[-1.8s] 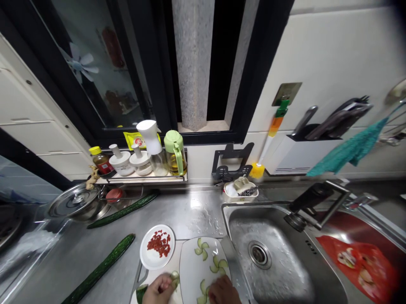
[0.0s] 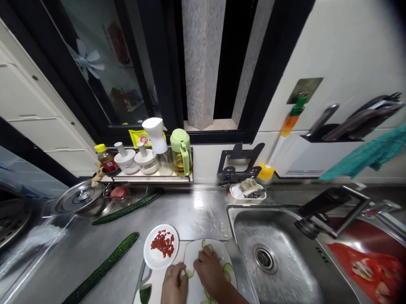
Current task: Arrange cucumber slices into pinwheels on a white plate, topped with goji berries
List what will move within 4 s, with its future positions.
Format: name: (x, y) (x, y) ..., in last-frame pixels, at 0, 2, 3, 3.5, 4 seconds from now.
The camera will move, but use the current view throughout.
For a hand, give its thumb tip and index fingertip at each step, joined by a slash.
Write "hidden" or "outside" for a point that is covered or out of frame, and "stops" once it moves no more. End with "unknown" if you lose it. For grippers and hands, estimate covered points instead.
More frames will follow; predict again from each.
pale green cucumber slices: (189, 274) (185, 287) (195, 275) stops
left hand: (184, 273)/(186, 266) (185, 283)/(184, 288) (195, 277)/(193, 273) (188, 266)/(189, 271) (188, 264)/(190, 271)
right hand: (197, 266)/(196, 268) (198, 292)/(190, 274) (201, 288)/(198, 291) (203, 278)/(199, 278) (204, 277)/(196, 273)

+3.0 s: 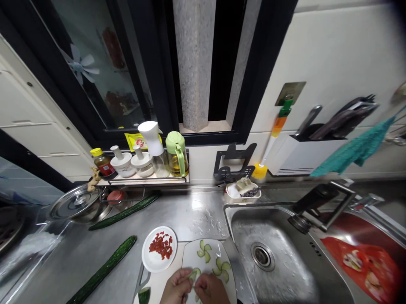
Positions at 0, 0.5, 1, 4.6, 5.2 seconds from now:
left hand: (193, 277)/(192, 273) (186, 266)/(187, 271) (186, 265)/(188, 271) (189, 276)/(192, 276) (188, 275)/(191, 276)
right hand: (200, 288)/(197, 291) (202, 278)/(198, 278) (202, 276)/(195, 273) unknown

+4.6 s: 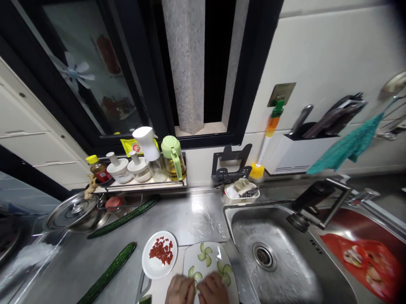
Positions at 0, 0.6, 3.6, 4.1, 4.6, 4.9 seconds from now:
left hand: (190, 281)/(194, 281) (190, 280)/(192, 281) (164, 261)/(167, 270) (166, 262)/(167, 273) (177, 262)/(178, 270) (200, 255)/(203, 263)

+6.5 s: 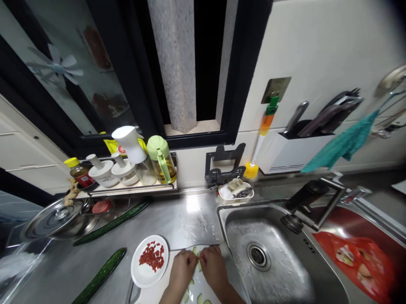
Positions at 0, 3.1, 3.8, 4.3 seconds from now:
pinch of red goji berries: hidden (153, 270) (187, 288) (189, 286)
left hand: (193, 255)/(196, 264) (159, 267)/(160, 274) (185, 286)/(186, 294) (190, 285)/(189, 290)
right hand: (205, 255)/(201, 259) (207, 295)/(203, 299) (193, 287)/(189, 288) (200, 289)/(198, 290)

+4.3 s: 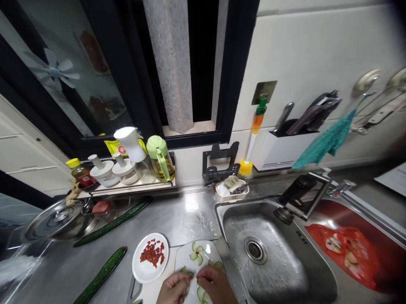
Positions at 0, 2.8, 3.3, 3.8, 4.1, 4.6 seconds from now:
pinch of red goji berries: (190, 278) hidden (197, 293) (196, 293) (196, 295) (190, 297)
right hand: (200, 279)/(197, 280) (218, 270)/(216, 271) (204, 291)/(201, 290) (201, 291)/(201, 294) (201, 296)/(200, 298) (201, 303)/(198, 303)

